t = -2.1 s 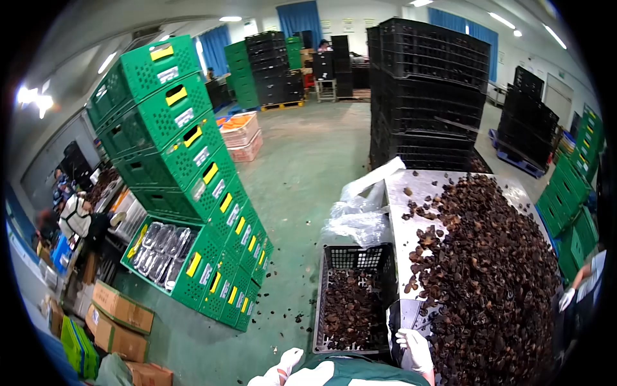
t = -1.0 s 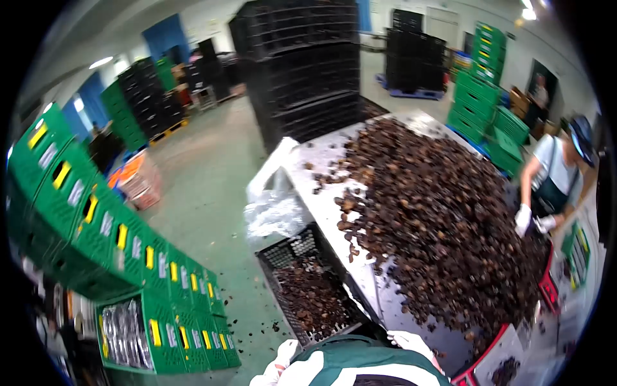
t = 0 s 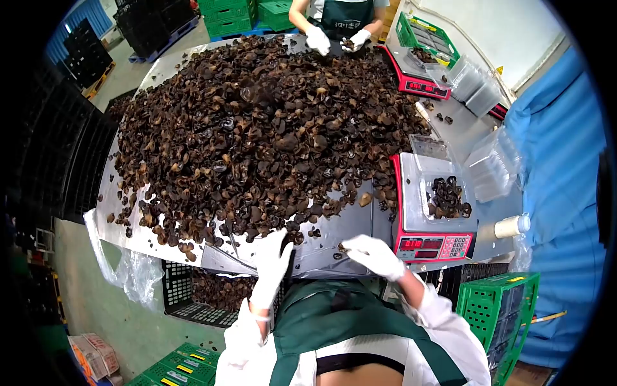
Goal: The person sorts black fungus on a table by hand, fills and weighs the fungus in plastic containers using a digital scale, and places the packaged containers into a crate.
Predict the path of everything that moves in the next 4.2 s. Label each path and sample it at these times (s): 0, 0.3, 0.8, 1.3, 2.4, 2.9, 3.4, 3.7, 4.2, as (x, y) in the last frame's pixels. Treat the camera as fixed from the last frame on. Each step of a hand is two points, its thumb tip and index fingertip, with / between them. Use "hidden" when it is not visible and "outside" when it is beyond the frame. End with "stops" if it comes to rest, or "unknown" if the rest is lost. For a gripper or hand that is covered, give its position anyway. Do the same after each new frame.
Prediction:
handful of black fungus: hidden hidden (339, 231) (348, 230) (313, 238) (306, 241) (318, 252) (357, 231) (452, 190)
left hand: (291, 244)/(283, 231) (306, 247)/(300, 236) (277, 260)/(272, 256) (276, 242)/(279, 242) (265, 263)/(265, 261) (297, 239)/(294, 227) (277, 247)/(276, 239) (264, 249)/(268, 245) (281, 241)/(282, 234)
right hand: (350, 256)/(345, 247) (314, 235)/(304, 218) (348, 228)/(345, 221) (353, 221)/(347, 223) (317, 240)/(319, 232) (315, 224)/(299, 226) (313, 242)/(304, 237) (356, 209)/(343, 209) (456, 193)/(463, 187)

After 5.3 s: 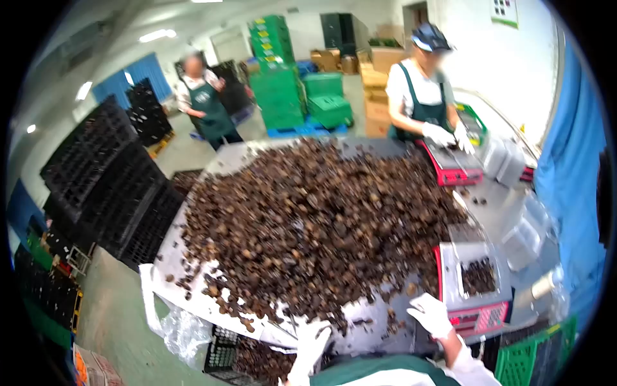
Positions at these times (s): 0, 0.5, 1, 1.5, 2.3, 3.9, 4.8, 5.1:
small brown fungus scraps: (392, 323) (393, 321) (303, 353) hidden hidden hidden hidden hidden
left hand: (329, 330)/(328, 325) (356, 338)/(358, 314) (293, 355)/(291, 348) (284, 328)/(270, 318) (287, 323)/(275, 314) stops
right hand: (409, 312)/(414, 306) (393, 339)/(398, 308) (309, 358)/(301, 346) (381, 323)/(387, 303) unknown

